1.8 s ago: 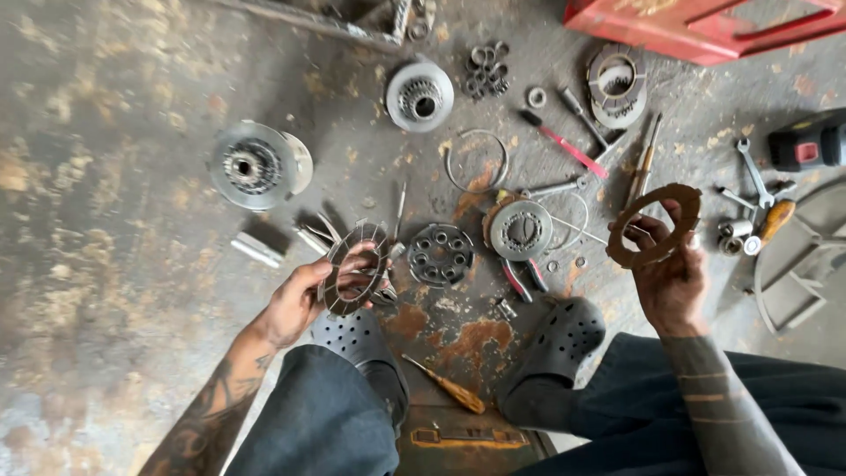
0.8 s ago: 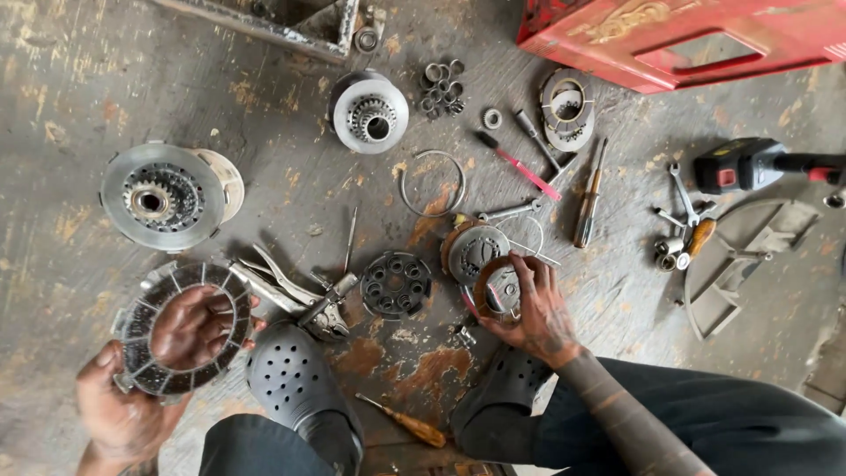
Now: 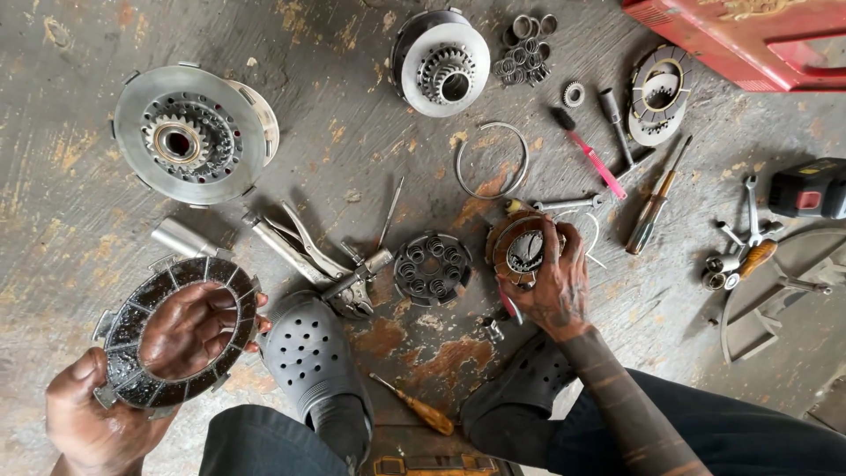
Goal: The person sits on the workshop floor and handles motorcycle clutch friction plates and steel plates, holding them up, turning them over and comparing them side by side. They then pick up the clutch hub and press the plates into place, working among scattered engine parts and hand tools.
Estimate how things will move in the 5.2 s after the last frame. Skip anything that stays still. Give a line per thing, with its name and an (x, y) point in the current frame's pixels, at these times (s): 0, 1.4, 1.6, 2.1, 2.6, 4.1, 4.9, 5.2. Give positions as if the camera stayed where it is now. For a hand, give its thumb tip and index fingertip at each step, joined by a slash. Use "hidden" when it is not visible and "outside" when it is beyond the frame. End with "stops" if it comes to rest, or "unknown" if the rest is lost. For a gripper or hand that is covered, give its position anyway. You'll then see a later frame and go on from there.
dark clutch friction plate: (181, 331) (197, 341) (216, 334) (261, 312) (303, 243) hidden hidden hidden
brown clutch friction plate: (525, 251) hidden hidden hidden hidden (301, 235) stops
steel clutch plate: (525, 253) (580, 254) (610, 283) (541, 280) (514, 278) (309, 238) hidden hidden
left hand: (184, 304)/(229, 290) (213, 337)/(241, 291) (214, 315)/(255, 288) (211, 306)/(284, 286) (273, 257)/(282, 236) (282, 288)/(267, 266) (456, 285)/(497, 252) (415, 321)/(414, 299)
right hand: (499, 278)/(545, 215) (570, 284)/(612, 209) (673, 295)/(580, 231) (589, 311)/(528, 224) (545, 312)/(500, 218) (314, 284)/(296, 199) (518, 285)/(506, 265) (556, 275)/(580, 228)

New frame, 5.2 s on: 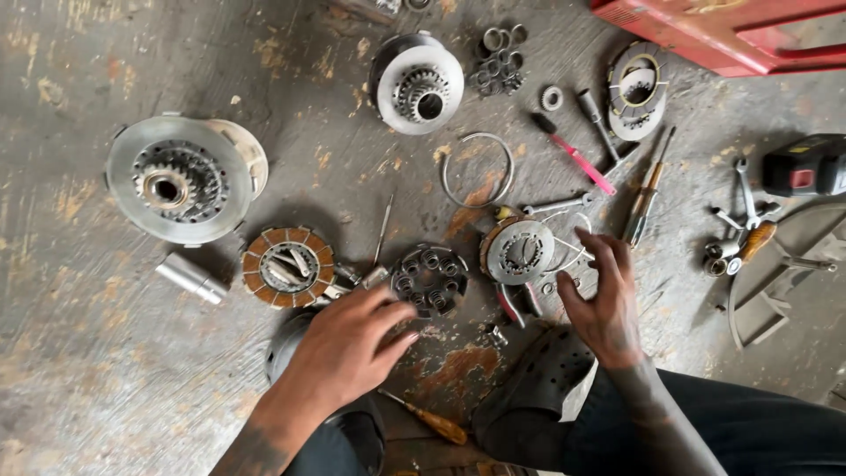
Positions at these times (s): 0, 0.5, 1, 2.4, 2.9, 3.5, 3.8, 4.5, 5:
stack of clutch plates with steel top: (517, 251) (517, 251) (521, 250) (249, 292) (252, 284) (266, 278) (266, 277) (278, 276) (276, 271)
left hand: (412, 338)/(410, 314) (394, 359)/(391, 331) (392, 359)/(388, 327) (265, 311)/(262, 287) (263, 305)/(258, 292) (272, 297)/(267, 279) (267, 299)/(262, 279) (271, 302)/(265, 281) (267, 315)/(255, 297)
right hand: (554, 281)/(577, 232) (497, 287)/(539, 219) (494, 271)/(540, 205) (300, 312)/(282, 219) (290, 301)/(279, 209) (298, 299)/(276, 216) (297, 303)/(272, 219) (308, 302)/(272, 222) (342, 298)/(336, 216)

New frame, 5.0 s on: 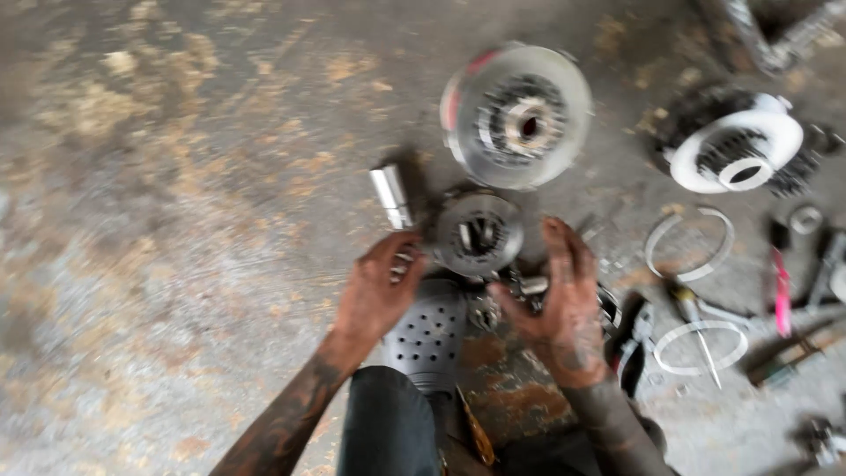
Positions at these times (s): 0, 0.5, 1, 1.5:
left hand: (426, 260)/(418, 237) (514, 307)/(524, 285) (513, 326)/(523, 304) (515, 335)/(524, 310)
right hand: (494, 284)/(547, 215) (565, 351)/(623, 302) (538, 340)/(579, 280) (527, 338)/(582, 279)

